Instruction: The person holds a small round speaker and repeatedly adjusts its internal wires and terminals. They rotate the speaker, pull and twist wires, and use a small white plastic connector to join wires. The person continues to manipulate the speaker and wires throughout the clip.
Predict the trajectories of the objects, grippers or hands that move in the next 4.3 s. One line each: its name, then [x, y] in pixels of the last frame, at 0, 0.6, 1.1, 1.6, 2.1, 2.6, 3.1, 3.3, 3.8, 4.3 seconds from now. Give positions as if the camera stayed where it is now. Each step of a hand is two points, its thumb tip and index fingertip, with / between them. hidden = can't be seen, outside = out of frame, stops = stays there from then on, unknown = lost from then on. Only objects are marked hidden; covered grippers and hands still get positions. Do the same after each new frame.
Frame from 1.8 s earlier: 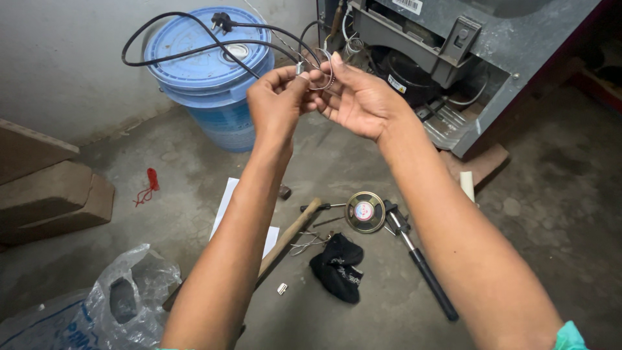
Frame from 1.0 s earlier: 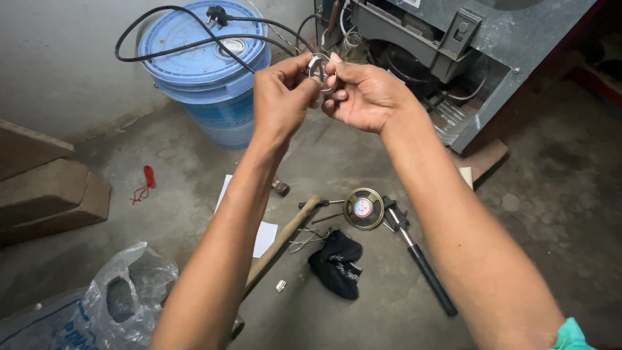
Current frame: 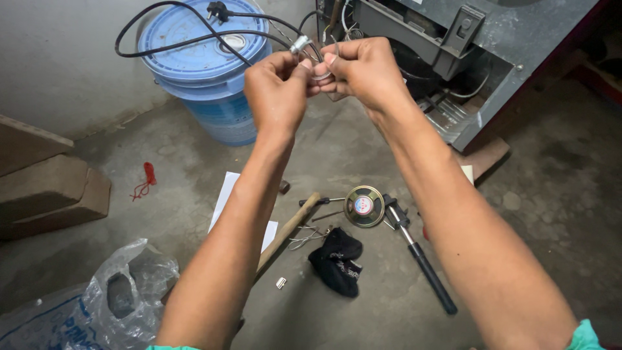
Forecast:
metal hose clamp: [315, 60] [317, 57] [317, 45] [310, 43] [299, 47] [300, 49] [308, 54] [310, 54] [314, 56] [306, 52]
left hand: [306, 58]/[309, 64] [300, 50]/[300, 50] [296, 39]/[299, 44] [281, 35]/[290, 41] [285, 45]/[271, 40] [284, 41]/[285, 44] [292, 36]/[307, 57] [294, 35]/[308, 59] [300, 42]/[316, 62] [295, 35]/[310, 54]
right hand: [328, 56]/[321, 55] [331, 40]/[323, 51] [339, 38]/[326, 35] [337, 33]/[324, 29] [329, 34]/[312, 28] [346, 27]/[317, 28] [352, 26]/[336, 41] [351, 26]/[333, 44] [347, 25]/[334, 49] [324, 42]/[327, 28]

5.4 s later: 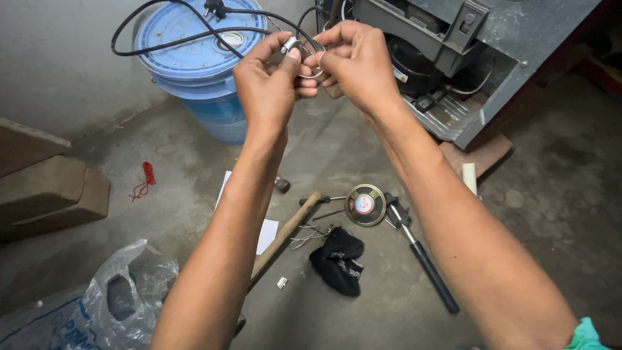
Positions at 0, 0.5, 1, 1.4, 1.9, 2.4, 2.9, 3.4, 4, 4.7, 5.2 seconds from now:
metal hose clamp: [305, 59] [310, 68] [313, 74] [308, 62] [306, 66] [304, 65] [303, 60] [326, 86] [336, 120] [341, 154] [338, 157]
left hand: [296, 50]/[293, 34] [301, 58]/[304, 45] [306, 64]/[308, 52] [298, 55]/[299, 40] [298, 56]/[299, 42] [297, 58]/[296, 44] [290, 58]/[282, 39] [316, 83]/[311, 70] [330, 115]/[326, 102] [333, 150]/[332, 140] [329, 155]/[330, 143]
right hand: [322, 57]/[321, 46] [318, 65]/[315, 56] [323, 71]/[318, 63] [319, 59]/[328, 50] [311, 61]/[317, 55] [318, 59]/[321, 47] [324, 51]/[321, 39] [344, 79]/[342, 83] [343, 112]/[337, 117] [361, 170]/[366, 174] [374, 190]/[374, 178]

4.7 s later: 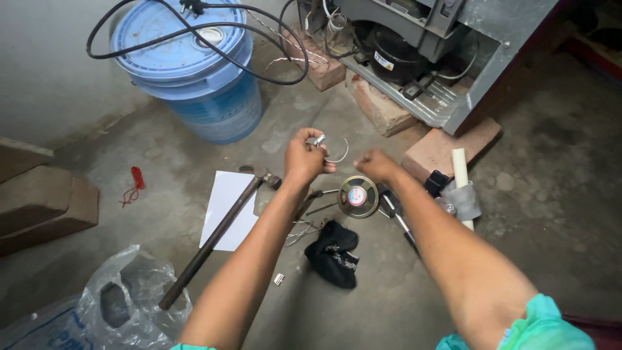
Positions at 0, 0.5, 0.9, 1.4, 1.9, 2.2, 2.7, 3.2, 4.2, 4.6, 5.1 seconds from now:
metal hose clamp: [331, 150] [328, 153] [329, 156] [327, 152] [319, 129] [310, 104] [292, 84] [283, 70] [276, 58] [261, 56] [265, 56]
small round speaker: [359, 196] [358, 193] [357, 195] [348, 176] [336, 103] [319, 58] [313, 10] outside outside outside outside
left hand: [323, 146]/[322, 135] [319, 151]/[320, 139] [320, 156]/[319, 141] [320, 152]/[319, 136] [318, 127]/[316, 113] [304, 102]/[299, 87] [290, 81]/[289, 62] [279, 66]/[276, 43] [272, 55]/[273, 29] [265, 53]/[268, 32] [266, 53]/[262, 44]
right hand: [354, 164]/[359, 168] [368, 184]/[368, 172] [367, 185]/[371, 181] [356, 165]/[354, 165] [349, 94]/[349, 79] [341, 62]/[325, 47] [323, 42]/[313, 18] [308, 31]/[309, 4] [322, 17]/outside [280, 51]/[290, 1] [301, 41]/outside

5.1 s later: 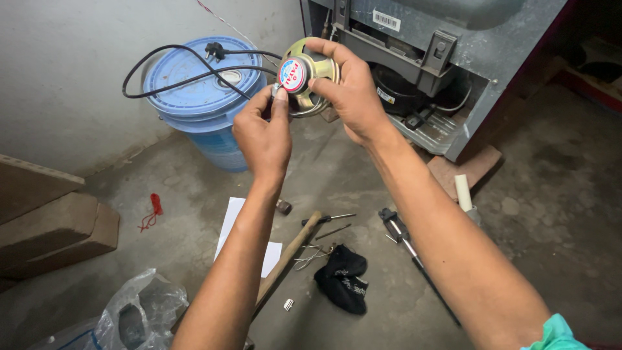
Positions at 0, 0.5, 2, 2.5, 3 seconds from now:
left hand: [281, 94]/[277, 86] [270, 83]/[281, 89] [271, 94]/[274, 76] [275, 96]/[278, 83] [276, 96]/[281, 92]
right hand: [310, 84]/[306, 46] [319, 86]/[306, 43] [311, 70]/[303, 50] [304, 78]/[304, 48] [323, 66]/[309, 44]

